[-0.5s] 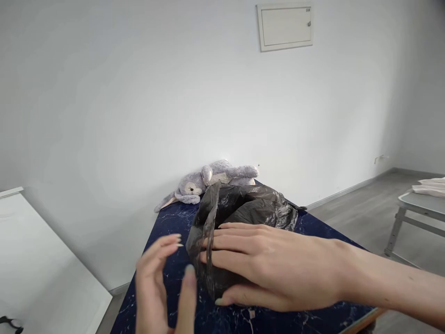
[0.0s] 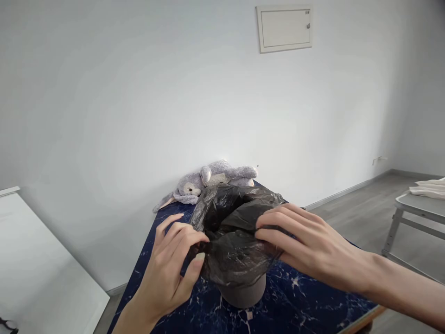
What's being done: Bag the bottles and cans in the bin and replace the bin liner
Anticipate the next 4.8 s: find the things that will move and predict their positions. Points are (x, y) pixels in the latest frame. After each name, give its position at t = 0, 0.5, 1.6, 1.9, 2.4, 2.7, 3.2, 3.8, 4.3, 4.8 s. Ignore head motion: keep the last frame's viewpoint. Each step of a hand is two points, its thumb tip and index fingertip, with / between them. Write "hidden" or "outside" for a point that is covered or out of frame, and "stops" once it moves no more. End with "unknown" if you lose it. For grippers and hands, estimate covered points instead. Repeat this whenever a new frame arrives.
mauve plastic waste bin: (240, 262) (240, 262) (240, 262) (232, 263) (251, 262) (297, 239) (308, 220) stops
black bin liner: (235, 232) (236, 235) (236, 242) (235, 240) (259, 242) (306, 224) (316, 206) stops
black plastic garbage bag: (279, 204) (279, 204) (279, 204) (279, 204) (279, 204) (279, 204) (279, 204) (255, 207) (251, 214) (243, 216)
left hand: (198, 251)/(209, 246) (186, 247)/(190, 260) (199, 209)/(199, 207) (189, 222)/(196, 210) (181, 248)/(194, 249) (182, 253)/(190, 255) (191, 258)/(194, 258) (194, 260)/(197, 260) (196, 262)/(198, 263) (200, 264)/(202, 265)
right hand: (274, 242)/(255, 240) (272, 289)/(262, 280) (247, 198)/(250, 195) (253, 234)/(243, 220) (270, 260)/(276, 249) (315, 235)/(315, 223) (300, 265)/(283, 256) (253, 238)/(252, 222) (238, 248)/(234, 231) (258, 222)/(264, 208)

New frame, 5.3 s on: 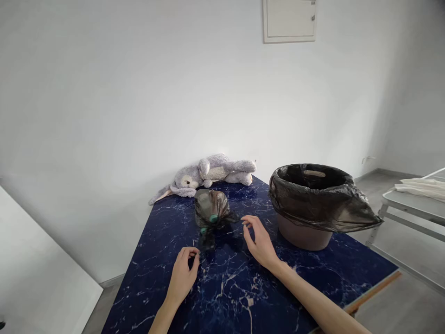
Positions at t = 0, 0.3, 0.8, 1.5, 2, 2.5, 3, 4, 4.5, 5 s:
black plastic garbage bag: (212, 213) (200, 217) (202, 216) (215, 234) (212, 227) (216, 229) (207, 229) (193, 240) (209, 245) (218, 242)
left hand: (198, 254)/(199, 254) (194, 252)/(194, 250) (198, 243)/(201, 238) (218, 258)/(220, 252) (197, 242)/(198, 246) (210, 253)/(213, 246) (182, 243)/(186, 234) (160, 241)/(168, 232) (195, 244)/(192, 234) (187, 242)/(191, 255)
right hand: (245, 229)/(241, 220) (240, 238)/(233, 233) (238, 241)/(231, 237) (232, 256)/(231, 252) (234, 243)/(236, 246) (233, 256)/(229, 257) (229, 247)/(229, 251) (233, 250)/(234, 253) (233, 260)/(226, 263) (234, 252)/(225, 232)

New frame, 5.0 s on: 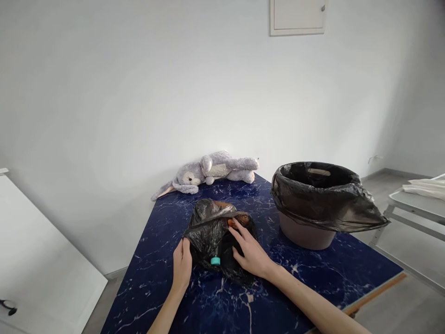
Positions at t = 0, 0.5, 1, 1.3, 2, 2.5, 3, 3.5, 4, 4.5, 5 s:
clear water bottle with teal cap: (211, 240) (221, 243) (227, 229) (238, 221) (227, 245) (170, 235) (128, 242) (141, 235) stops
left hand: (188, 237)/(193, 249) (204, 241)/(213, 245) (195, 241)/(190, 227) (215, 258)/(227, 245) (229, 264)/(218, 238) (163, 232)/(175, 226) (144, 236)/(128, 241) (155, 235)/(124, 238) (199, 245)/(197, 235) (193, 244)/(192, 236) (196, 244)/(194, 235)
right hand: (235, 248)/(226, 228) (227, 255)/(227, 242) (233, 238)/(230, 225) (251, 214)/(251, 214) (252, 213)/(245, 215) (231, 244)/(232, 243) (232, 243)/(232, 245) (232, 243)/(231, 247) (209, 258)/(203, 255) (216, 252)/(218, 241) (218, 249)/(213, 244)

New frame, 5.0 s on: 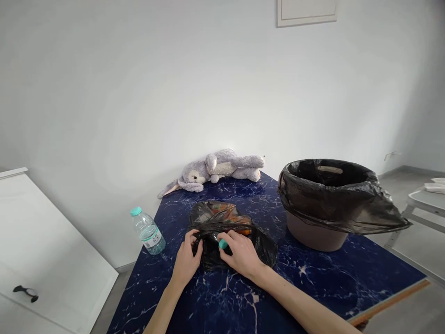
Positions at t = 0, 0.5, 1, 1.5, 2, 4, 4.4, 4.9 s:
black plastic garbage bag: (229, 235) (224, 239) (224, 239) (224, 239) (224, 239) (224, 238) (223, 235) (225, 227)
clear water bottle with teal cap: (216, 231) (218, 238) (160, 242) (133, 254) stops
orange soda can: (238, 225) (238, 225) (238, 225) (235, 226) (239, 222) (127, 296) stops
orange soda can: (225, 211) (225, 211) (225, 211) (225, 211) (225, 211) (225, 211) (225, 211) (238, 208)
left hand: (201, 240)/(199, 231) (214, 252)/(205, 228) (174, 240)/(155, 235) (150, 248)/(127, 253) (148, 254)/(98, 261) (214, 292)/(219, 270) (230, 231)/(231, 211) (238, 212)/(234, 204)
right hand: (223, 246)/(218, 241) (235, 230)/(231, 224) (221, 252)/(215, 249) (228, 244)/(220, 239) (241, 229)/(236, 215) (230, 240)/(222, 230) (242, 231)/(241, 206) (243, 223)/(240, 206)

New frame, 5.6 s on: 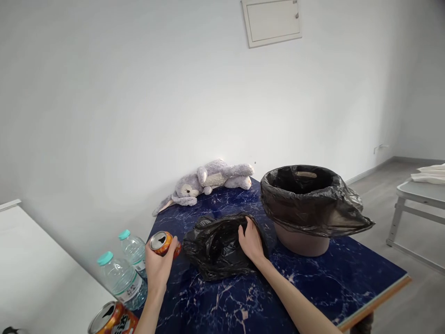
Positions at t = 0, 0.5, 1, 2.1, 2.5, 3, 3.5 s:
black plastic garbage bag: (225, 245) (222, 247) (223, 248) (226, 257) (231, 258) (237, 262) (256, 294)
orange soda can: (165, 246) (157, 266) (147, 272) stops
left hand: (176, 236)/(160, 236) (168, 253)/(147, 254) (185, 273)/(174, 259) (188, 278)/(186, 270) (210, 269)/(210, 275) (202, 256)/(193, 240) outside/(228, 312)
right hand: (241, 226)/(245, 216) (242, 229)/(245, 218) (242, 230)/(244, 221) (244, 253)/(244, 237) (260, 257)/(262, 229) (276, 271)/(273, 240) (310, 271)/(307, 251)

